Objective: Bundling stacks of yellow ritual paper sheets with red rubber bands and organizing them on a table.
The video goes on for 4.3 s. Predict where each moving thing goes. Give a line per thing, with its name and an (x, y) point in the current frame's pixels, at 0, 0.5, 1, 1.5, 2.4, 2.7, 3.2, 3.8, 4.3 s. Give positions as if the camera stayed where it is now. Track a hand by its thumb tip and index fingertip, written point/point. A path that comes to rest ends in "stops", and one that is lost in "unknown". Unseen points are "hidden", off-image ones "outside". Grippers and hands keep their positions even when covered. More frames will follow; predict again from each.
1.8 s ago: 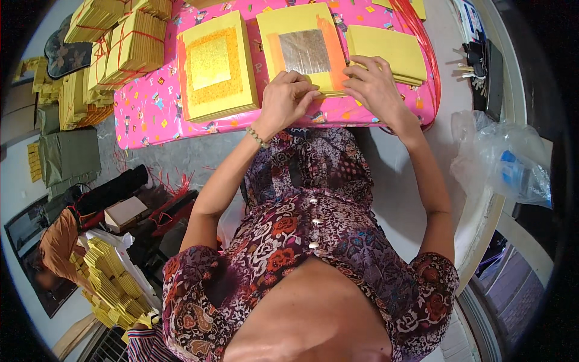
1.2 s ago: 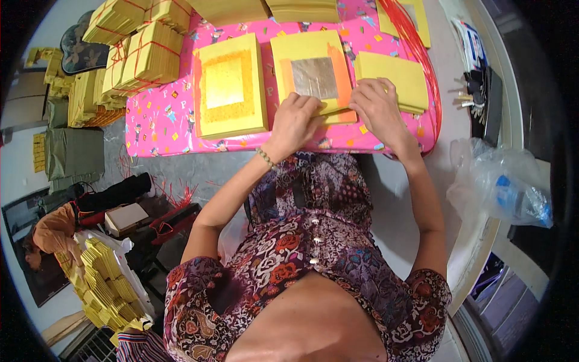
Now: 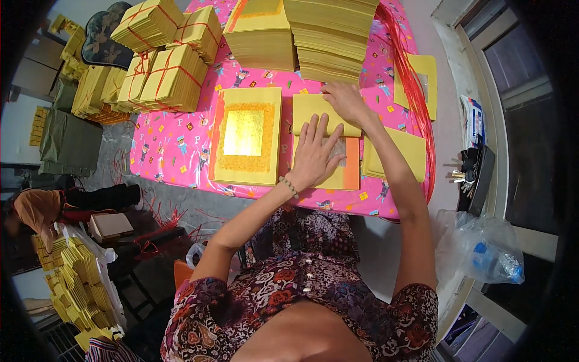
yellow joss paper sheets with silver foil: (327, 115) (325, 116) (324, 114) (325, 115) (324, 115) (324, 115) (329, 111) (351, 95) (395, 146)
right hand: (325, 96)/(324, 92) (323, 98)/(324, 94) (332, 124)/(333, 106) (343, 153)/(345, 130) (340, 155)/(339, 131) (337, 149)/(333, 127) (339, 131)/(339, 130) (377, 123)/(387, 111) (415, 166)/(421, 155)

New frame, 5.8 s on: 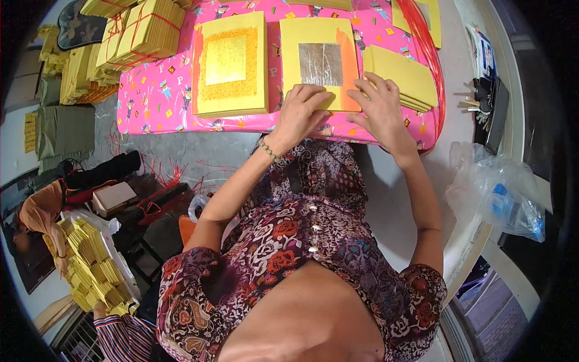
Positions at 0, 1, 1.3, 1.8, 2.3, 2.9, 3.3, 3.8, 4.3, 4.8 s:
yellow joss paper sheets with silver foil: (319, 63) (321, 63) (321, 64) (322, 63) (321, 56) (320, 36) stops
left hand: (328, 114)/(330, 94) (323, 109)/(326, 98) (321, 106)/(324, 98) (320, 100)/(323, 95) (316, 95)/(326, 81) (332, 85)/(342, 54) (346, 85)/(343, 50) (344, 80)/(343, 46) stops
right hand: (353, 114)/(353, 92) (354, 110)/(355, 98) (352, 109)/(355, 101) (351, 107)/(354, 96) (355, 88)/(352, 82) (343, 32)/(345, 27) (338, 20)/(334, 15) (334, 22)/(329, 22) (328, 26)/(330, 24) (329, 28)/(328, 24)

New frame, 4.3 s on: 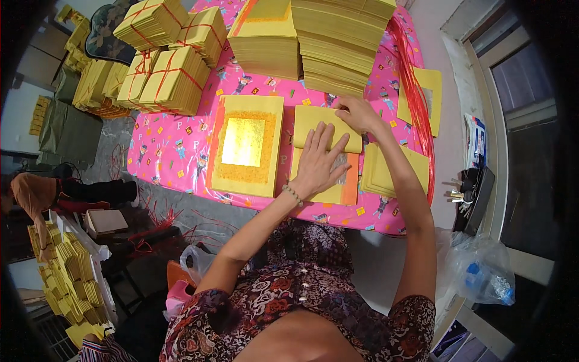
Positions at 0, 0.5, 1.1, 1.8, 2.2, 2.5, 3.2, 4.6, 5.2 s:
yellow joss paper sheets with silver foil: (327, 129) (327, 129) (327, 128) (328, 129) (326, 127) (325, 128) (327, 127) (324, 113) (400, 153)
left hand: (347, 165)/(347, 134) (347, 166)/(346, 137) (345, 168)/(342, 138) (342, 170)/(341, 140) (335, 168)/(338, 139) (333, 169)/(338, 140) (328, 169)/(326, 139) (313, 106)/(288, 85) (381, 151)/(379, 134)
right hand: (338, 112)/(339, 109) (338, 114)/(337, 108) (338, 111)/(329, 105) (339, 112)/(329, 105) (342, 160)/(344, 141) (340, 166)/(343, 144) (338, 168)/(332, 143) (344, 136)/(346, 129) (421, 170)/(431, 159)

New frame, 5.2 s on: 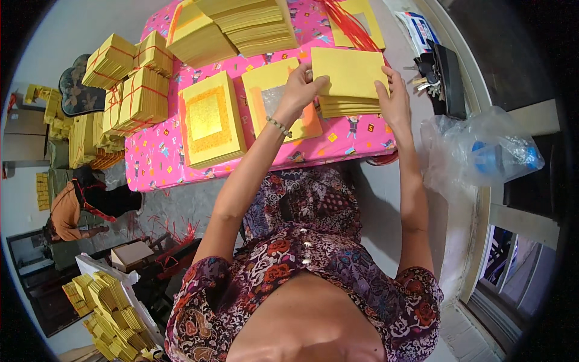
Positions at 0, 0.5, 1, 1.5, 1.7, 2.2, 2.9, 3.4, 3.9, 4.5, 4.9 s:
yellow joss paper sheets with silver foil: (348, 72) (349, 88) (349, 89) (349, 88) (350, 83) (346, 85) stops
yellow joss paper sheets with silver foil: (276, 100) (276, 100) (276, 100) (276, 100) (276, 100) (276, 104) (275, 104) (276, 105) (275, 104) (265, 89) (272, 80)
left hand: (327, 77)/(321, 65) (335, 97)/(325, 88) (337, 100)/(321, 90) (310, 109)/(301, 98) (295, 139)/(288, 124) (293, 145)/(290, 136) (290, 143)/(286, 136) (289, 137)/(286, 135) (287, 134)/(285, 133) (292, 128)/(289, 109) (302, 110)/(287, 82)
right hand: (378, 81)/(385, 67) (375, 93)/(378, 79) (372, 89)/(378, 73) (359, 98)/(361, 81) (363, 90)/(363, 74) (313, 140)/(308, 132) (317, 135)/(315, 127) (317, 128)/(315, 123) (315, 127)/(314, 122) (298, 82)/(302, 78) (284, 63)/(285, 59)

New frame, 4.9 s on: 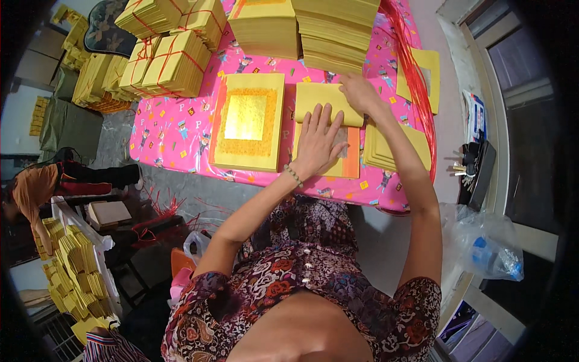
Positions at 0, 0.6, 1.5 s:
right hand: (341, 87)/(342, 83) (332, 89)/(328, 84) (361, 93)/(361, 97)

